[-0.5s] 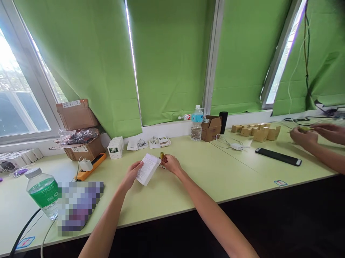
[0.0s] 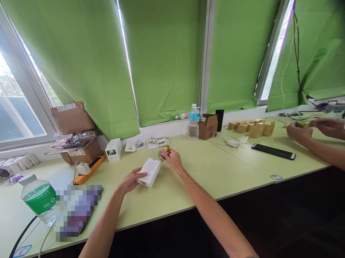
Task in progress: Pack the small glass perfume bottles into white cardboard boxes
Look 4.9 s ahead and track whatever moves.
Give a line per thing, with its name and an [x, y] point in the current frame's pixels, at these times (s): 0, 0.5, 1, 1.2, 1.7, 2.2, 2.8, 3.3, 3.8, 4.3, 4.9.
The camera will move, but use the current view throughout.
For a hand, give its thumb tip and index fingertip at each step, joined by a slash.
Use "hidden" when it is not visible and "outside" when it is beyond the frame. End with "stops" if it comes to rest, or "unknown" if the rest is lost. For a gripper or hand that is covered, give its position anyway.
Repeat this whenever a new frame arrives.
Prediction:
small glass perfume bottle with gold cap: [164, 154] [162, 153] [161, 153] [161, 154] [159, 156] [158, 157] [158, 157] [158, 157] [158, 156] [157, 158] [157, 159]
left hand: [146, 174]/[148, 168] [144, 171]/[145, 165] [144, 170]/[145, 164] [144, 170]/[145, 164] [144, 169]/[144, 164] [142, 167]/[142, 163] [143, 167]/[144, 167] [140, 165]/[141, 165] [143, 168]/[144, 165] [142, 166]/[144, 163] [141, 165]/[144, 164]
right hand: [164, 154]/[165, 155] [163, 153]/[163, 154] [162, 153]/[163, 154] [162, 153]/[163, 154] [160, 155]/[161, 157] [158, 156]/[160, 158] [158, 156]/[160, 158] [158, 157]/[160, 159] [157, 159]/[158, 159] [156, 160]/[156, 161] [156, 162]/[157, 162]

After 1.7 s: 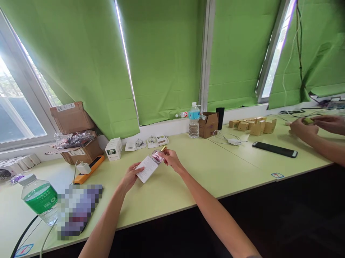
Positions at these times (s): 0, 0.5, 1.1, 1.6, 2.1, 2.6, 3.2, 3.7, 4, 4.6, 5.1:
white cardboard perfume box: [147, 169] [147, 166] [147, 165] [147, 165] [147, 166] [146, 166] [145, 166] [145, 169] [145, 169] [146, 186] [148, 184]
small glass perfume bottle with gold cap: [159, 156] [158, 156] [158, 156] [158, 156] [158, 155] [157, 157] [157, 158] [157, 161] [158, 162] [160, 177] [162, 175]
left hand: [144, 168]/[144, 163] [142, 166]/[142, 162] [143, 166]/[144, 166] [140, 165]/[141, 164] [143, 167]/[144, 164] [142, 165]/[145, 162] [141, 165]/[144, 163] [140, 166]/[143, 165] [140, 167]/[142, 167] [140, 181]/[143, 180] [142, 180]/[143, 179]
right hand: [160, 154]/[161, 156] [158, 155]/[160, 157] [158, 155]/[160, 157] [158, 156]/[160, 158] [157, 158]/[158, 158] [156, 159]/[156, 160] [156, 161]/[156, 161] [157, 166]/[156, 165] [157, 167]/[155, 166] [162, 182]/[161, 181] [163, 181]/[158, 179]

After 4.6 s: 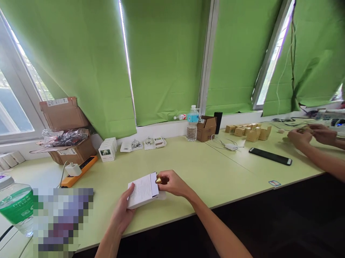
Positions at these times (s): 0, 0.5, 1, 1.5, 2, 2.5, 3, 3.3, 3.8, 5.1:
white cardboard perfume box: [142, 191] [144, 189] [144, 191] [145, 192] [145, 192] [145, 193] [144, 190] [142, 187] [140, 185] [148, 186]
left hand: [136, 185]/[139, 184] [138, 184]/[140, 183] [136, 188]/[138, 185] [137, 188]/[140, 186] [137, 188]/[140, 186] [138, 188]/[140, 185] [139, 189]/[140, 184] [137, 187]/[137, 182] [135, 187]/[138, 180] [147, 192]/[147, 184]
right hand: [160, 187]/[159, 186] [160, 186]/[156, 184] [160, 191]/[153, 187] [158, 192]/[156, 191] [157, 192]/[155, 193] [156, 193]/[154, 194] [156, 191]/[155, 193] [159, 176]/[156, 172] [152, 185]/[152, 180] unknown

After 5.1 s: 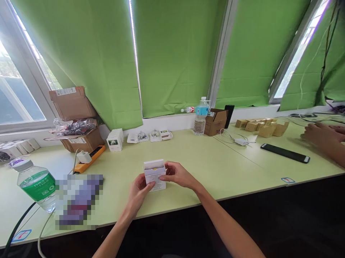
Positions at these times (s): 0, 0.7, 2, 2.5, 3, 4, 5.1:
left hand: [155, 183]/[154, 174] [149, 175]/[145, 166] [151, 171]/[155, 169] [151, 171]/[155, 170] [145, 170]/[154, 168] [148, 171]/[155, 170] [150, 171]/[154, 165]

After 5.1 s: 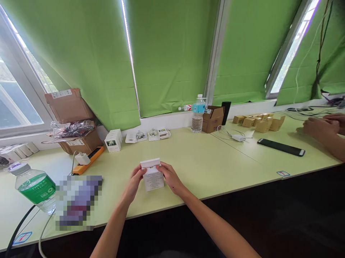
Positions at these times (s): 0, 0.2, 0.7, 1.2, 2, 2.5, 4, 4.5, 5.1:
left hand: [147, 169]/[151, 164] [147, 169]/[151, 166] [147, 169]/[151, 166] [147, 169]/[151, 167] [147, 169]/[151, 166] [146, 169]/[151, 169] [147, 174]/[145, 164] stops
right hand: [158, 166]/[153, 169] [157, 166]/[153, 170] [157, 165]/[152, 169] [157, 166]/[152, 169] [157, 166]/[152, 169] [156, 166]/[150, 168] [161, 163]/[156, 160] [159, 165]/[155, 163] [158, 168]/[154, 165]

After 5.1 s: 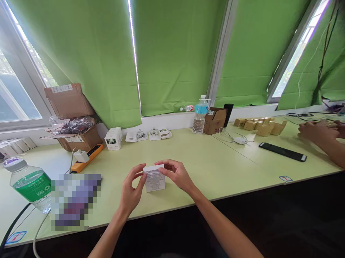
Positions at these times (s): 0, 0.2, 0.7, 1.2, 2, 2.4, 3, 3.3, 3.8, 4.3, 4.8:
left hand: [146, 175]/[147, 166] [145, 174]/[146, 167] [149, 177]/[150, 171] [146, 175]/[149, 174] [146, 176]/[149, 168] stops

